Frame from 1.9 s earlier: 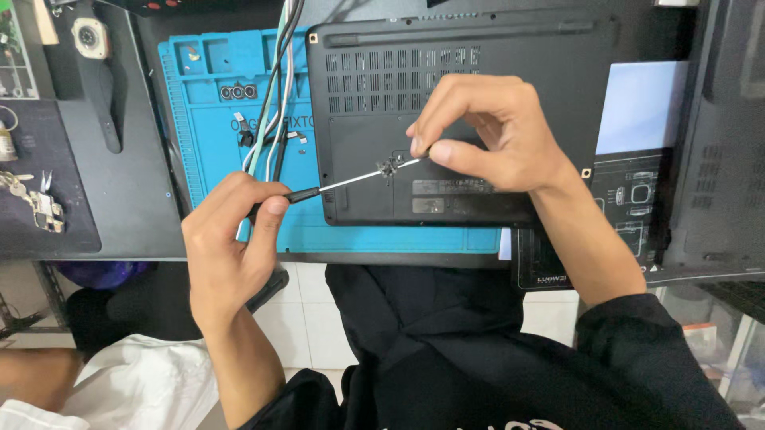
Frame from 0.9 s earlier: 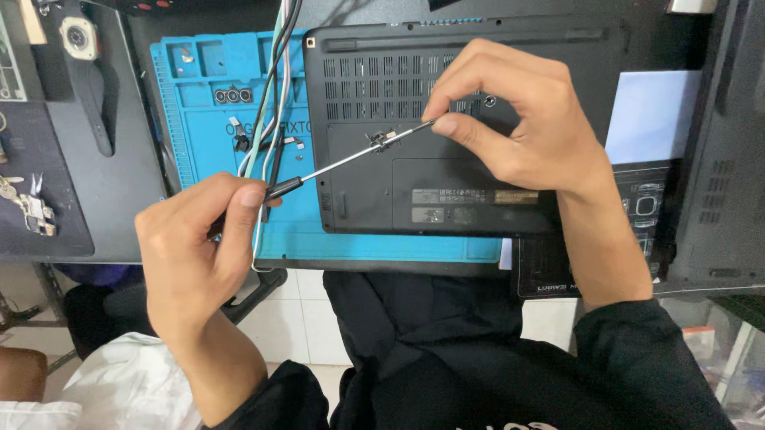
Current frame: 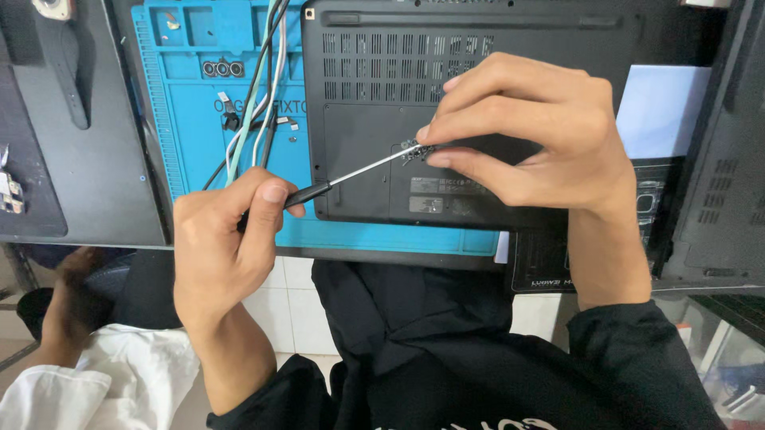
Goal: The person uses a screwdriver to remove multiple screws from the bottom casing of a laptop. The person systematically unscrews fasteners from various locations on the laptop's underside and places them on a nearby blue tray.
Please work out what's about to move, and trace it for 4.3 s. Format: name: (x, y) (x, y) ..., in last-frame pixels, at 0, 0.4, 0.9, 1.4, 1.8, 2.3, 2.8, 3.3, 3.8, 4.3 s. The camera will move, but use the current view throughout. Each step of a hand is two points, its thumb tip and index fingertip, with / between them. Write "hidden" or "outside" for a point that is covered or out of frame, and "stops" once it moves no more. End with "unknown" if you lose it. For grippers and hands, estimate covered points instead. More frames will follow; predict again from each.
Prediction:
black-handled screwdriver: (337, 180) (342, 184) (356, 183) (358, 186) (360, 188) (358, 188) (355, 187) (345, 158) (332, 147) (339, 150)
cluster of small black screws: (417, 152) (416, 157) (432, 157) (437, 156) (433, 161) (434, 165) (427, 161) (406, 125) (389, 113) (400, 117)
left hand: (278, 176)/(293, 199) (283, 179)/(299, 209) (301, 172)/(317, 223) (328, 204)/(330, 205) (325, 198)/(335, 204) (327, 200)/(332, 195) (325, 197)/(330, 196) (316, 177)/(316, 171) (305, 167)/(300, 157) (314, 168)/(306, 156)
right hand: (429, 154)/(429, 131) (432, 162)/(429, 143) (439, 160)/(441, 138) (439, 163)/(441, 134) (443, 166)/(445, 140) (448, 166)/(455, 144) (452, 161)/(452, 147) (457, 93)/(458, 90) (461, 80)/(461, 71) (449, 97)/(458, 81)

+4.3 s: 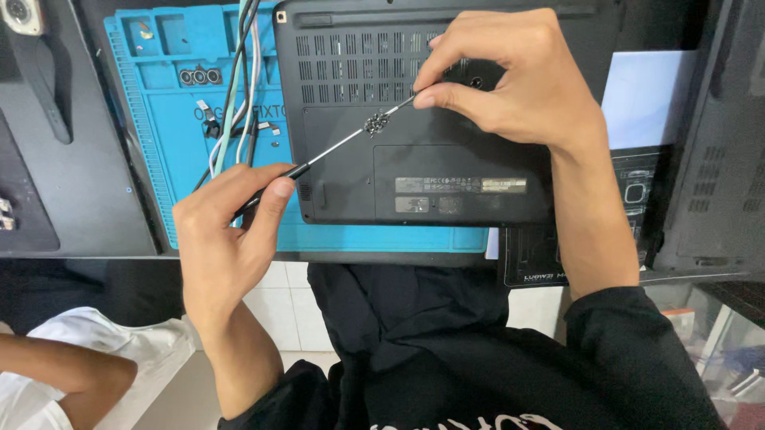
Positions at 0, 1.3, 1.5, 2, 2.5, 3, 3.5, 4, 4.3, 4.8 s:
black-handled screwdriver: (314, 160) (235, 159) (239, 150) (264, 138) (267, 129) (283, 124) (285, 132) (259, 141) (251, 146) (251, 136)
cluster of small black screws: (375, 123) (284, 140) (281, 134) (288, 126) (295, 123) (291, 124) (295, 133) (285, 134) stops
left hand: (289, 180)/(281, 167) (222, 179)/(201, 170) (233, 161)/(208, 159) (224, 173)/(239, 154) (215, 157)/(215, 159) (228, 179)/(236, 160) (231, 169)/(231, 160) (220, 166)/(216, 159) (233, 169)/(201, 157) (212, 158)/(208, 135)
right hand: (423, 101)/(431, 84) (392, 142)/(371, 79) (391, 159)/(366, 106) (399, 155)/(370, 93) (398, 153)/(370, 92) (399, 154)/(372, 95) (399, 156)/(372, 95) (402, 156)/(373, 95) (402, 156)/(373, 97) (405, 151)/(373, 92)

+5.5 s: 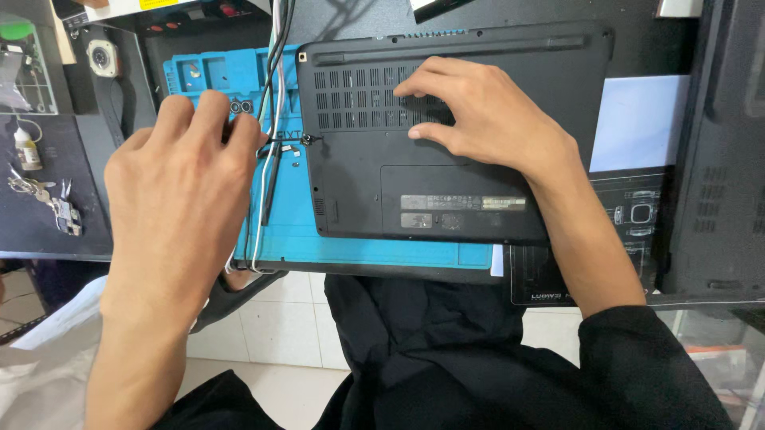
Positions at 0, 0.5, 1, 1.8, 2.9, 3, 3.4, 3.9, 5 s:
black-handled screwdriver: (273, 141) (272, 141) (284, 147) (303, 128) (281, 139) (294, 136) (287, 133) (292, 133) (280, 140)
left hand: (236, 147)/(240, 142) (244, 151)/(236, 148) (262, 166)/(238, 173) (258, 165)/(261, 154) (271, 158)/(242, 148) (256, 166)/(257, 148) (273, 143)/(241, 144) (265, 156)/(252, 145) (272, 149)/(233, 161)
right hand: (413, 137)/(402, 89) (418, 138)/(405, 91) (383, 181)/(361, 132) (357, 185)/(336, 133) (356, 182)/(334, 136) (356, 183)/(334, 135) (357, 183)/(334, 136) (357, 181)/(334, 134) (370, 171)/(349, 133)

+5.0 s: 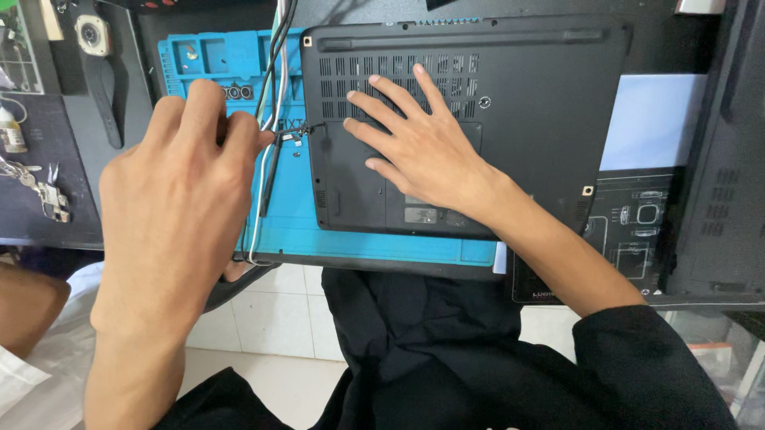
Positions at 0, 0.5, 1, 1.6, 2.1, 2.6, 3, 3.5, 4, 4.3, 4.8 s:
black-handled screwdriver: (277, 133) (299, 151) (326, 143) (432, 116) (461, 115) (491, 107) (496, 118) (504, 133) hidden hidden hidden
cluster of small black screws: (306, 128) (348, 149) (382, 141) (468, 118) (485, 118) (500, 109) hidden hidden hidden hidden hidden
left hand: (269, 142)/(227, 155) (284, 155)/(241, 171) (309, 150)/(260, 163) (398, 132)/(376, 133) (404, 128)/(409, 126) (415, 140)/(439, 115) (463, 132)/(469, 123) (509, 135)/(498, 130) (448, 135)/(460, 124) (487, 140)/(478, 126) (452, 139)/(450, 136)
right hand: (370, 164)/(350, 124) (371, 153)/(368, 135) (399, 141)/(403, 128) (463, 124)/(456, 94) (477, 119)/(463, 85) (482, 131)/(468, 82) (483, 125)/(469, 81) (484, 130)/(470, 86) (480, 122)/(469, 87) (484, 130)/(471, 89) (483, 129)/(471, 88)

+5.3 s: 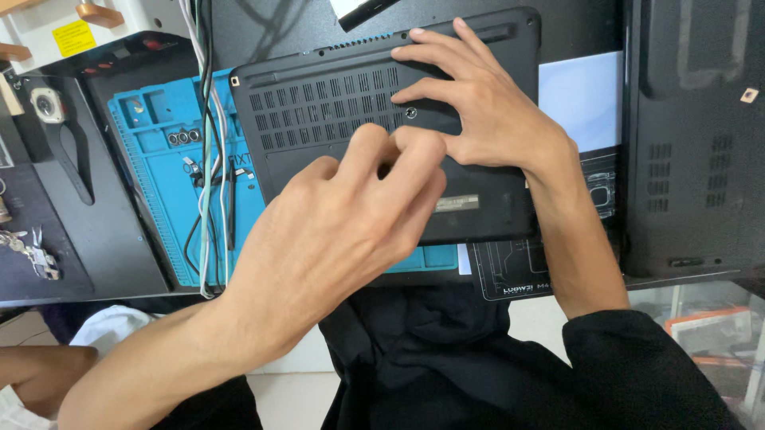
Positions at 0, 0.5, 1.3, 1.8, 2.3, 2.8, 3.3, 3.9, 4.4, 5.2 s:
black-handled screwdriver: (384, 170) (402, 144) (396, 140) (392, 138) (395, 140) (399, 142) (402, 144) hidden hidden hidden
left hand: (379, 176)/(380, 168) (348, 164)/(350, 159) (366, 170)/(348, 192) (357, 159)/(332, 171) (381, 170)/(367, 176) (369, 164)/(348, 173) (347, 168)/(342, 173) (362, 157)/(341, 166) (370, 155)/(344, 166) (348, 168)/(345, 167)

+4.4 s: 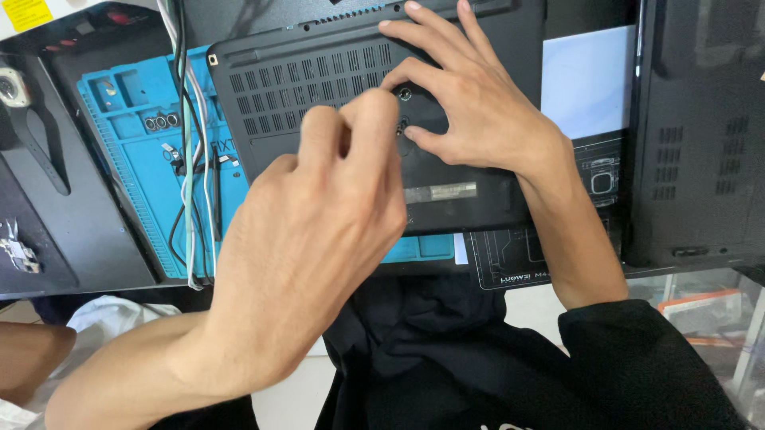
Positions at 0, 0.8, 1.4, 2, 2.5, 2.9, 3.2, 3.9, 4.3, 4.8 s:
black-handled screwdriver: hidden hidden hidden (300, 145) (301, 144) (307, 161) (313, 166) (319, 172) (324, 179) (324, 179)
cluster of small black screws: (402, 127) (396, 129) (395, 130) (367, 130) (368, 122) (368, 140) (374, 143) (375, 149) stops
left hand: (360, 146)/(332, 160) (337, 161)/(333, 160) (333, 173)/(335, 162) (274, 160)/(240, 171) (262, 156)/(258, 160) (257, 168)/(262, 179) (262, 171)/(271, 184) (267, 174)/(277, 189) (271, 179)/(285, 200) (275, 180)/(284, 194)
right hand: (412, 132)/(390, 93) (410, 133)/(394, 100) (409, 133)/(395, 97) (411, 124)/(404, 102) (415, 92)/(406, 87) (402, 113)/(387, 103) (393, 135)/(369, 120) (391, 143)/(373, 130) (390, 146)/(385, 133) (388, 150)/(386, 134)

